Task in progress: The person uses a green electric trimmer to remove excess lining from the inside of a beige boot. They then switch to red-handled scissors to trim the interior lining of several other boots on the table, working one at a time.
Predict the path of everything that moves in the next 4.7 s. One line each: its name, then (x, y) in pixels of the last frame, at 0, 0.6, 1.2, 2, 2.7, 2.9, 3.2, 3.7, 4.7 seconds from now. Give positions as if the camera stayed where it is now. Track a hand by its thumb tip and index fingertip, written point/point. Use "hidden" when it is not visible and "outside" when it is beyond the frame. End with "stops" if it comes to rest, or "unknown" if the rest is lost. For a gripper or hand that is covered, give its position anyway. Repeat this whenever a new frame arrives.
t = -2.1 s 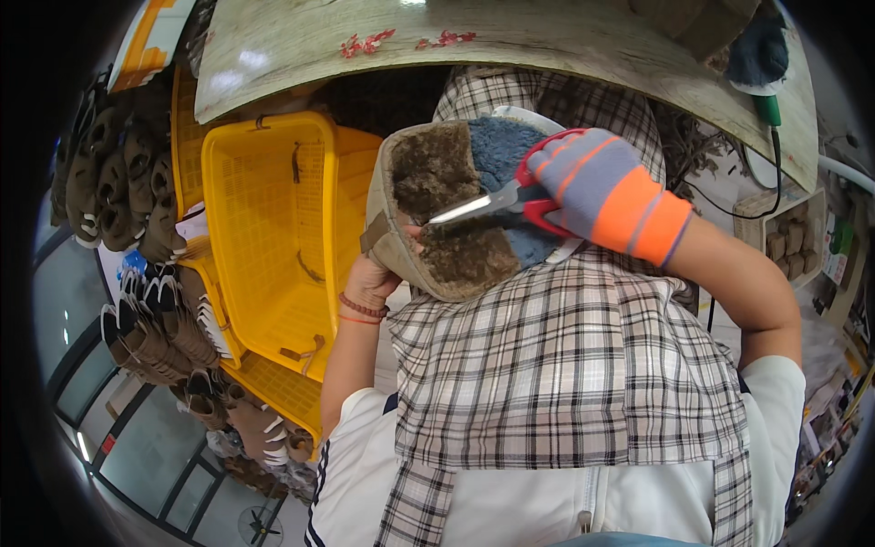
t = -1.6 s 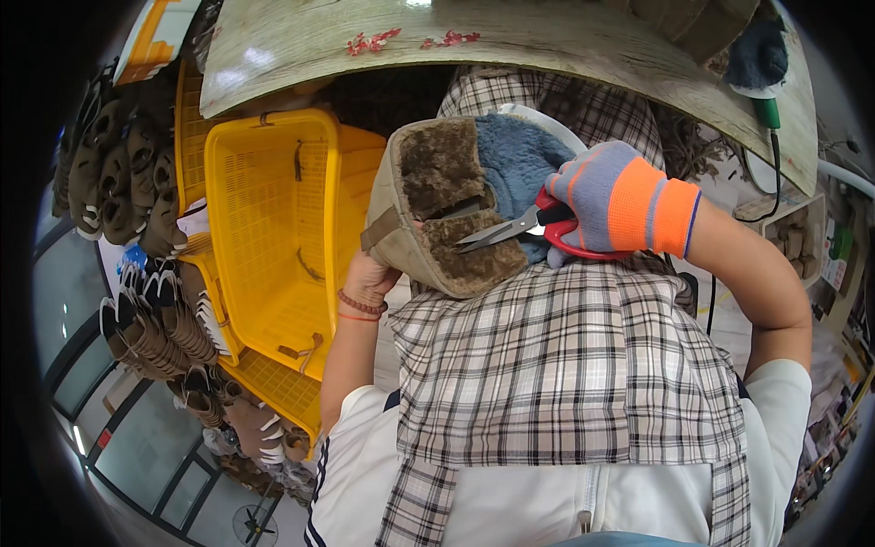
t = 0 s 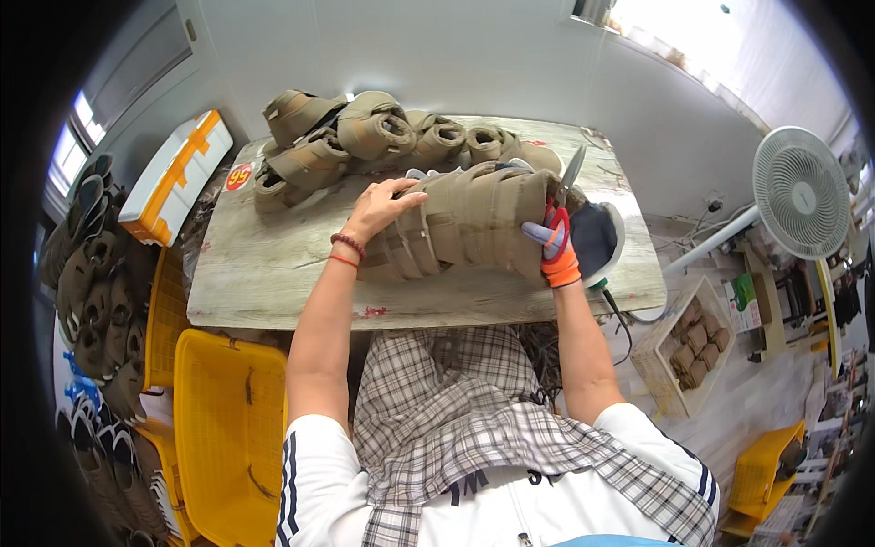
red-handled scissors: (562, 194) (584, 251) (602, 287) (434, 422) (433, 420) (418, 424) (412, 425) (437, 407) (448, 393)
beige fur-lined boot upper: (558, 230) (572, 243) stops
beige fur-lined boot upper: (310, 160) (310, 160) (274, 163) (396, 409) (402, 427) stops
left hand: (424, 197)/(417, 185) (323, 178)/(319, 190) (239, 163)/(251, 144) (324, 426)/(336, 425) (360, 455)/(364, 446) (362, 459)/(365, 447) (364, 458)/(365, 445) (361, 457)/(366, 447) (361, 451)/(365, 441)
right hand: (526, 226)/(530, 204) (572, 258)/(563, 252) (592, 289)/(579, 278) (451, 428)/(453, 409) (449, 422)/(454, 403) (439, 420)/(443, 406) (434, 416)/(437, 410) (454, 414)/(456, 393) (470, 408)/(467, 377)

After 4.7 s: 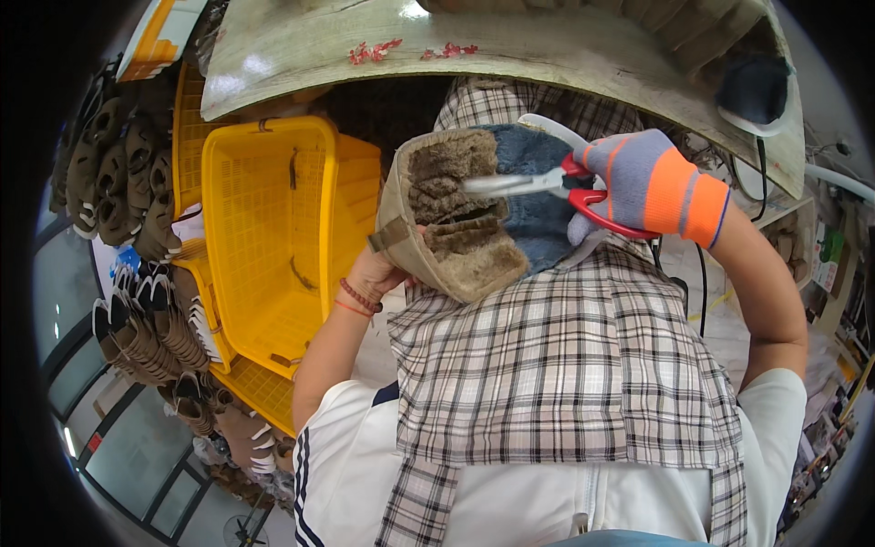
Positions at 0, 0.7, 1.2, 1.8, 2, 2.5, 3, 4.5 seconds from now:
red-handled scissors: (554, 181) (781, 193) (765, 57) (812, 102) (802, 91) (742, 19) (777, 81) (494, 203)
beige fur-lined boot upper: (476, 208) (678, 157) (754, 107) (763, 92) (753, 84) (742, 60) stops
beige fur-lined boot upper: hidden outside outside outside outside outside outside (462, 198)
left hand: (413, 244)/(420, 229) (518, 51)/(521, 51) outside outside outside outside outside (369, 223)/(390, 218)
right hand: (582, 213)/(585, 165) (716, 190)/(737, 145) (721, 45)/(729, 31) (777, 106)/(777, 75) (774, 101)/(772, 65) (713, 18)/(714, 3) (771, 80)/(750, 61) (523, 213)/(528, 183)

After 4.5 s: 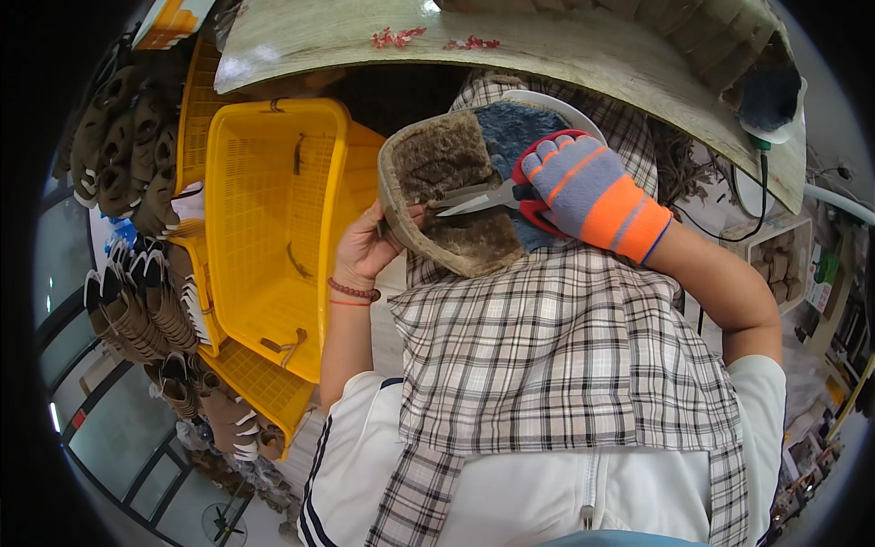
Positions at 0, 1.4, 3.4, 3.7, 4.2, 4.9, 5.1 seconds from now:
red-handled scissors: (506, 193) (512, 196) (745, 160) (825, 259) (808, 90) (769, 20) (734, 27)
beige fur-lined boot upper: (472, 189) (475, 194) (680, 196) (750, 218) (775, 88) (770, 67) (743, 74)
left hand: (377, 206)/(398, 203) (383, 205)/(413, 193) (627, 150)/(637, 147) (662, 115)/(656, 104) outside outside outside
right hand: (533, 204)/(540, 175) (532, 231)/(555, 190) (724, 194)/(709, 154) (796, 250)/(801, 215) (769, 70)/(782, 72) (727, 23)/(737, 14) (702, 24)/(706, 30)

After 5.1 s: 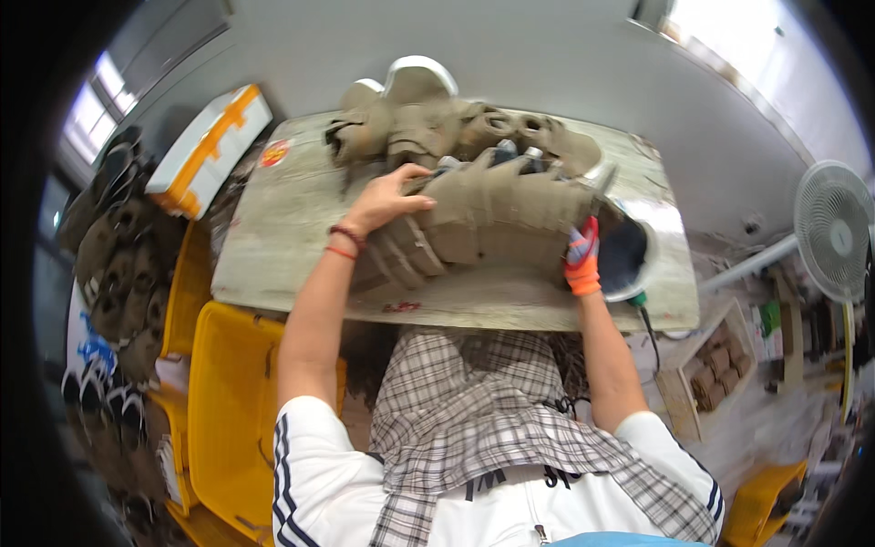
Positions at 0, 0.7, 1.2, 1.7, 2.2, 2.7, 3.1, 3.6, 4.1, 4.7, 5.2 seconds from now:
red-handled scissors: (595, 208) (637, 243) (564, 315) (449, 390) (435, 408) (435, 405) (439, 408) (446, 401) (448, 356) (638, 235) (599, 228)
beige fur-lined boot upper: (358, 129) (300, 143) (360, 354) (414, 403) (416, 408) (416, 408) (416, 408) (417, 408) (465, 366) (640, 267) (613, 256)
nested stack of beige boot uppers: (479, 216) (472, 222) (472, 222) (472, 222) (472, 222) (472, 222) (472, 222) (472, 222) (472, 222) (510, 209) (472, 220)
left hand: (427, 200)/(424, 177) (264, 160)/(270, 157) (277, 411)/(289, 386) (348, 423)/(359, 409) (346, 423)/(362, 404) (347, 422)/(363, 404) (347, 421)/(363, 404) (347, 422)/(364, 405) (387, 390)/(400, 366) (468, 194)/(460, 168) (425, 204)/(424, 179)
right hand: (569, 222)/(573, 225) (627, 251)/(621, 245) (557, 334)/(555, 306) (473, 394)/(468, 377) (455, 410)/(455, 394) (456, 408)/(458, 388) (459, 410)/(460, 390) (466, 405)/(465, 382) (429, 406)/(441, 365) (604, 247)/(616, 235) (568, 240)/(568, 226)

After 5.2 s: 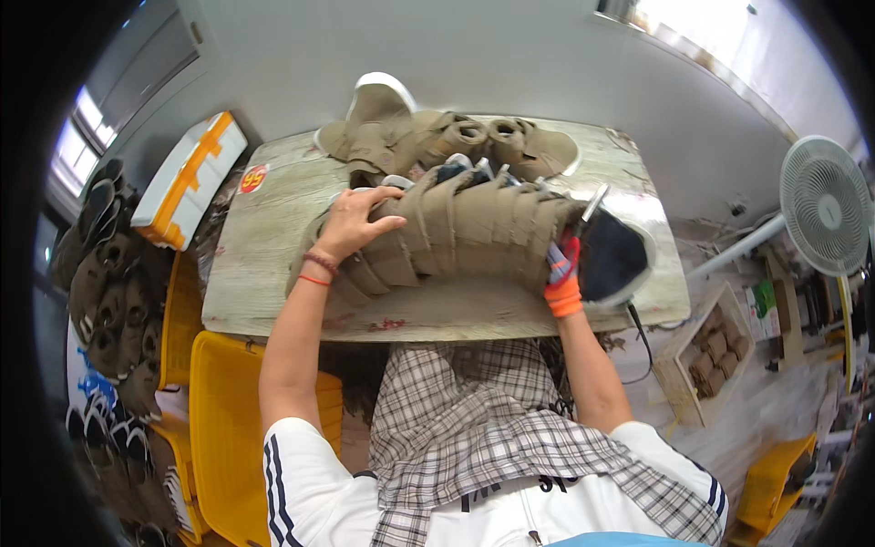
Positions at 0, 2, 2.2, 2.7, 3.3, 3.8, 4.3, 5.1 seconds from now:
red-handled scissors: (580, 228) (595, 264) (617, 288) (630, 300) (510, 377) (447, 415) (451, 419) (407, 428)
beige fur-lined boot upper: (379, 129) (379, 129) (379, 129) (334, 136) (403, 409) (393, 410) (403, 428) (393, 428)
left hand: (400, 221)/(397, 196) (372, 154)/(397, 124) (348, 172)/(383, 140) (288, 133)/(297, 122) (346, 394)/(361, 389) (341, 429)/(356, 425) (359, 452)/(359, 441) (356, 446)/(359, 438)
right hand: (550, 243)/(549, 229) (583, 279)/(575, 263) (606, 299)/(592, 284) (620, 311)/(605, 299) (517, 392)/(518, 370) (465, 423)/(465, 405) (467, 424)/(466, 409) (427, 425)/(431, 413)

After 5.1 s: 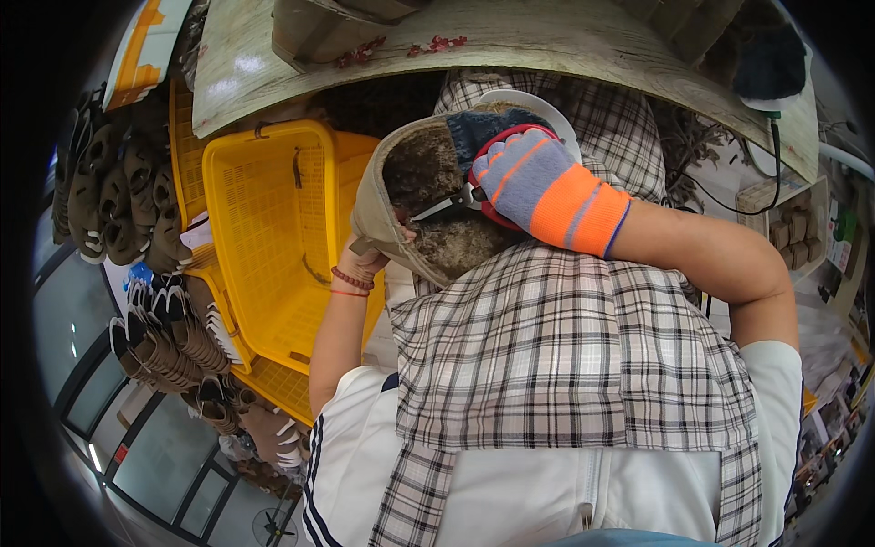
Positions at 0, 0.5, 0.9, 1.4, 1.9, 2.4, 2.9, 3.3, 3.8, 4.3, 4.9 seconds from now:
red-handled scissors: (465, 197) (497, 184) (518, 112) (835, 123) hidden (750, 64) (742, 77) (788, 118) (539, 154) (522, 162) (520, 182)
beige fur-lined boot upper: (444, 196) (445, 194) (557, 156) (792, 106) (786, 60) (770, 76) stops
left hand: (394, 223)/(398, 211) (393, 226)/(397, 213) (454, 143)/(473, 121) unknown
right hand: (494, 195)/(502, 176) (524, 200)/(527, 165) (495, 214)/(515, 130) (789, 108)/(801, 92) (747, 25)/(756, 16) (735, 58)/(725, 45) (726, 70)/(732, 54) (774, 117)/(763, 91) (571, 171)/(570, 139) (557, 176)/(557, 144) (557, 194)/(550, 162)

